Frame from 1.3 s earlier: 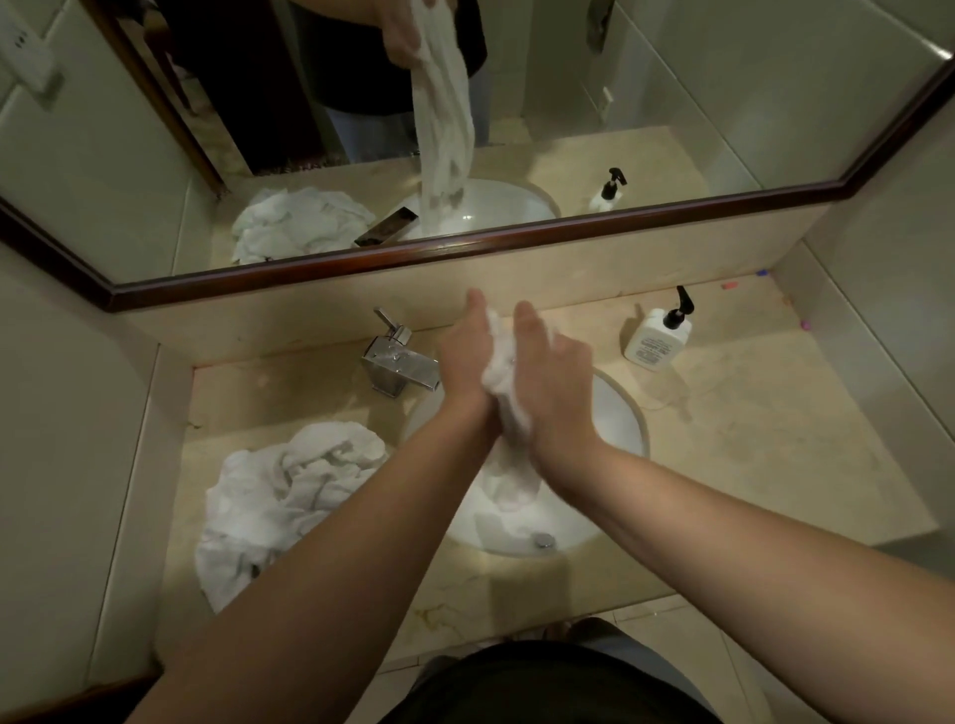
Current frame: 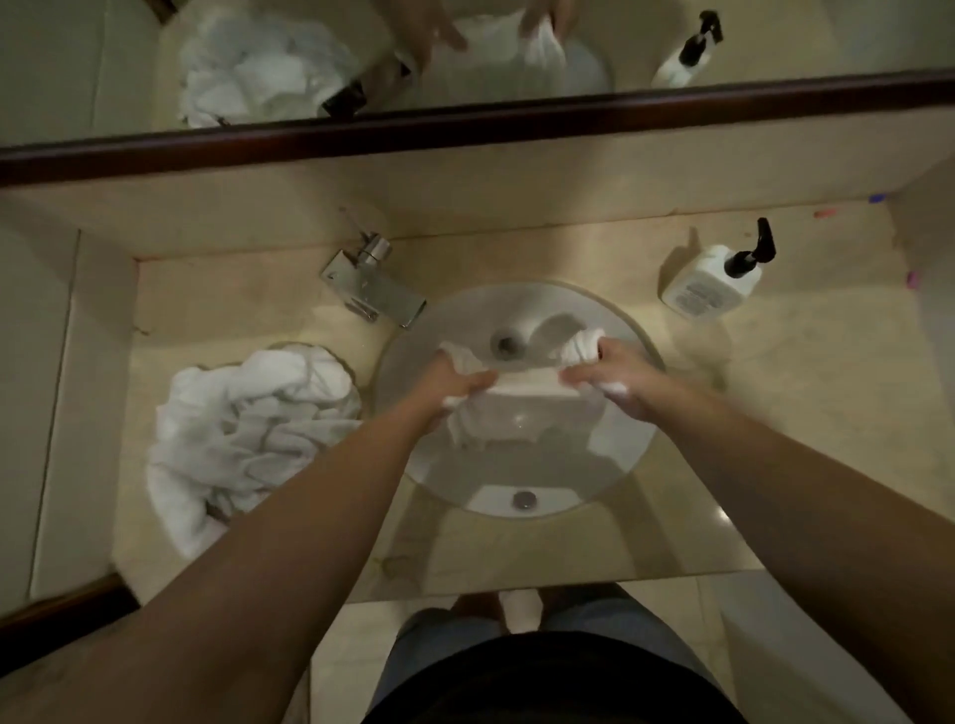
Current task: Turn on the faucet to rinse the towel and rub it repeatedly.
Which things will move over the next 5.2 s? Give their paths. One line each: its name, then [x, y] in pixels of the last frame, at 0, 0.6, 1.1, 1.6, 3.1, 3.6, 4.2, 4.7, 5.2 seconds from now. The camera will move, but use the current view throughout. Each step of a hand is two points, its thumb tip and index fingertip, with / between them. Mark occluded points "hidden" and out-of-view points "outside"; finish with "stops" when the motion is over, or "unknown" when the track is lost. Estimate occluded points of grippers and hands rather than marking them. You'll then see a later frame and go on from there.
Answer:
wet white towel: [525, 400] [521, 384] [524, 382] [525, 388] [552, 365] [622, 338] [626, 386] [589, 424] [638, 386]
left hand: [497, 371]/[471, 364] [500, 367]/[462, 377] [485, 380]/[481, 396] [477, 387]/[467, 407] [538, 211]/[583, 247] [596, 226]/[628, 269] [581, 240]/[631, 274] [541, 235]/[584, 290] [562, 248]/[619, 282]
right hand: [565, 381]/[573, 368] [548, 364]/[562, 377] [573, 385]/[566, 392] [567, 402]/[574, 416] [589, 220]/[543, 264] [649, 165]/[622, 243] [648, 214]/[623, 301] [583, 272]/[564, 340] [645, 200]/[610, 278]

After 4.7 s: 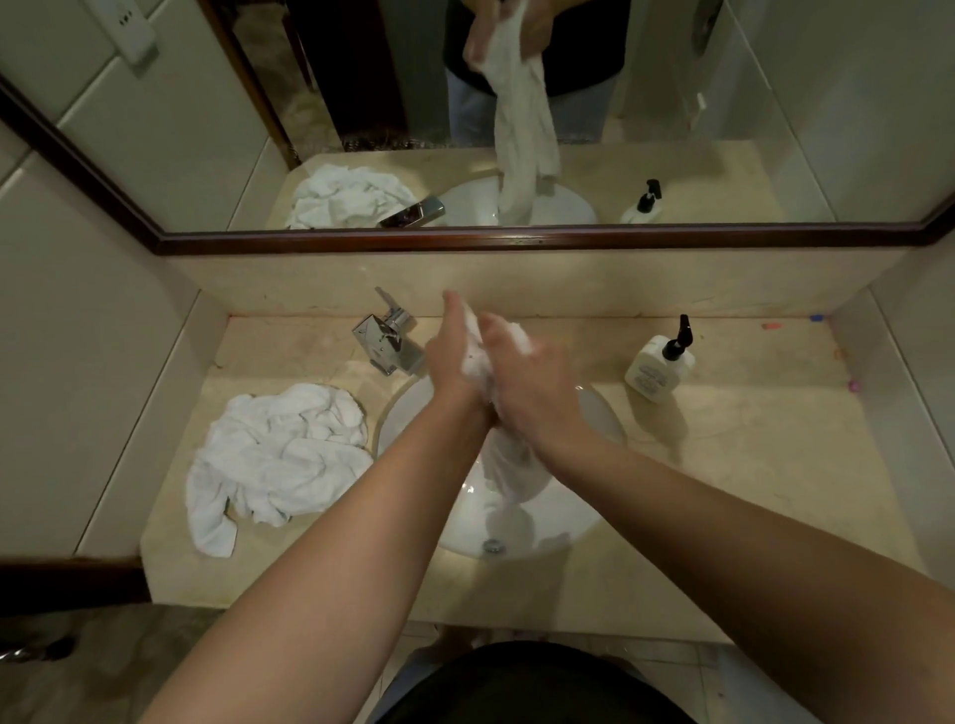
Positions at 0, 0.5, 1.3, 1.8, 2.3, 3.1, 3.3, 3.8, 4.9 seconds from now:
wet white towel: [498, 415] [537, 395] hidden hidden [532, 384] [493, 405] [497, 412] [512, 404] [485, 427]
left hand: [476, 291]/[503, 328] [493, 303]/[528, 326] unknown
right hand: [490, 309]/[480, 351] [530, 272]/[512, 317] unknown

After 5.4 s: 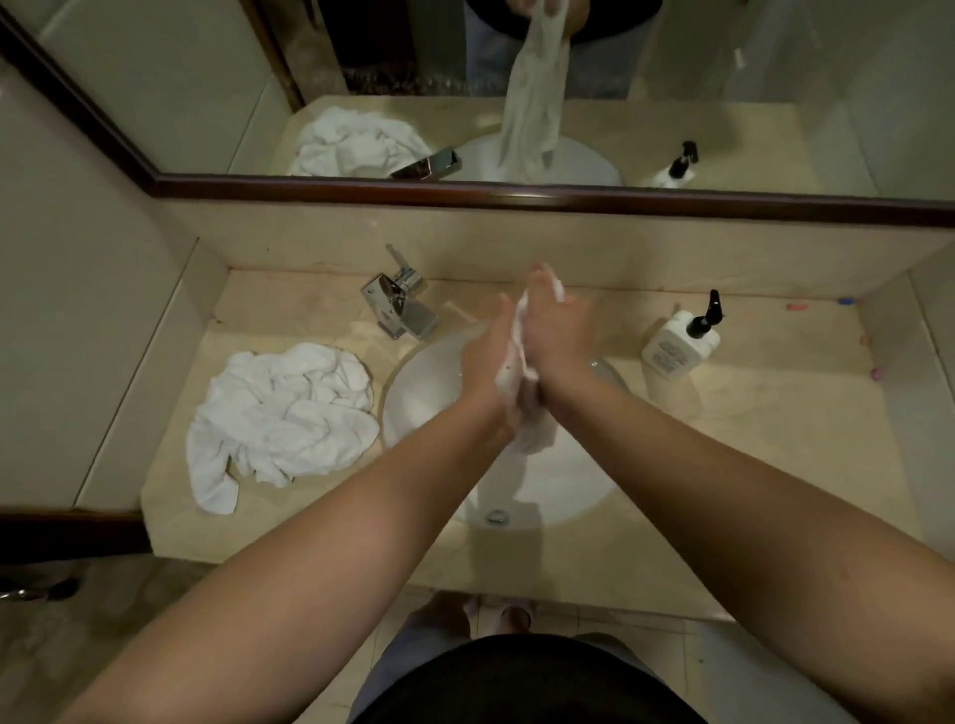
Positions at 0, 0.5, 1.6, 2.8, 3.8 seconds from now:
wet white towel: [522, 381] [496, 404] [502, 398] [502, 403] [502, 379]
left hand: [497, 294]/[532, 325] [483, 284]/[513, 315] [438, 326]/[439, 344] [470, 413]/[461, 414] [463, 336]/[452, 352]
right hand: [525, 269]/[505, 311] [492, 284]/[478, 337] [565, 315]/[557, 341] [524, 410]/[543, 422] [549, 357]/[559, 369]

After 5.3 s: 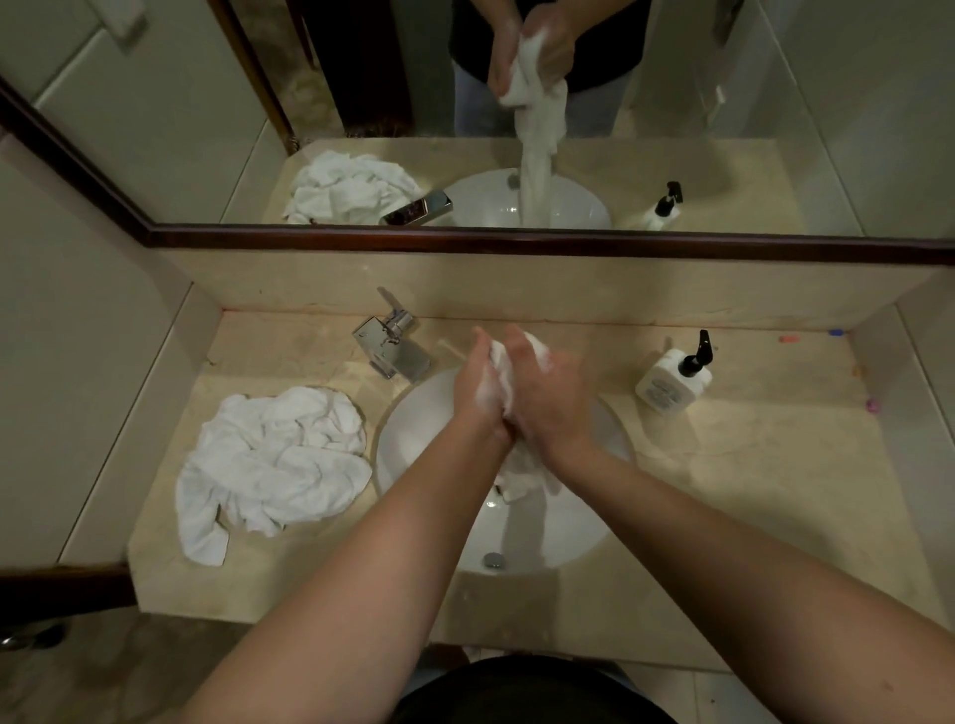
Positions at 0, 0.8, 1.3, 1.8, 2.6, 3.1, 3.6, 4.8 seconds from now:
wet white towel: [504, 411] [520, 407] [506, 421] [520, 405] [505, 396] [522, 388] [475, 391] [499, 458]
left hand: [491, 324]/[534, 349] [484, 324]/[520, 357] [484, 326]/[508, 348] [497, 338]/[525, 353] [478, 319]/[524, 347] [486, 299]/[530, 331] [467, 322]/[505, 356] [472, 444]/[454, 427]
right hand: [512, 328]/[508, 377] [521, 321]/[521, 355] [496, 327]/[493, 375] [510, 311]/[506, 354] [505, 325]/[501, 370] [506, 289]/[518, 354] [480, 316]/[481, 382] [527, 440]/[533, 436]

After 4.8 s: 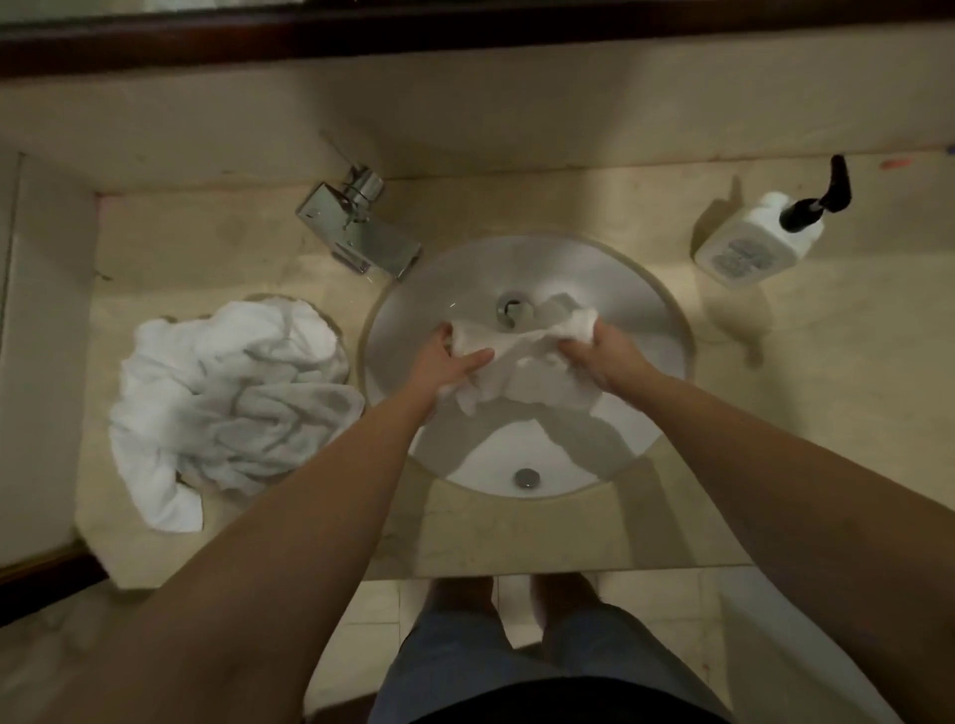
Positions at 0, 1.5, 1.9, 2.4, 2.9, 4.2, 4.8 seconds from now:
wet white towel: [525, 366] [583, 352] [663, 276] [600, 351] [608, 354] [602, 379] [561, 365]
left hand: [490, 353]/[461, 330] [482, 264]/[505, 293] [540, 147]/[597, 196] [535, 173]/[592, 220] [582, 182]/[641, 245] [525, 208]/[600, 262] [433, 212]/[465, 279]
right hand: [561, 340]/[566, 333] [685, 273]/[672, 301] [727, 82]/[701, 133] [646, 164]/[620, 278] [606, 144]/[606, 259] [627, 196]/[620, 317] [651, 197]/[629, 282]

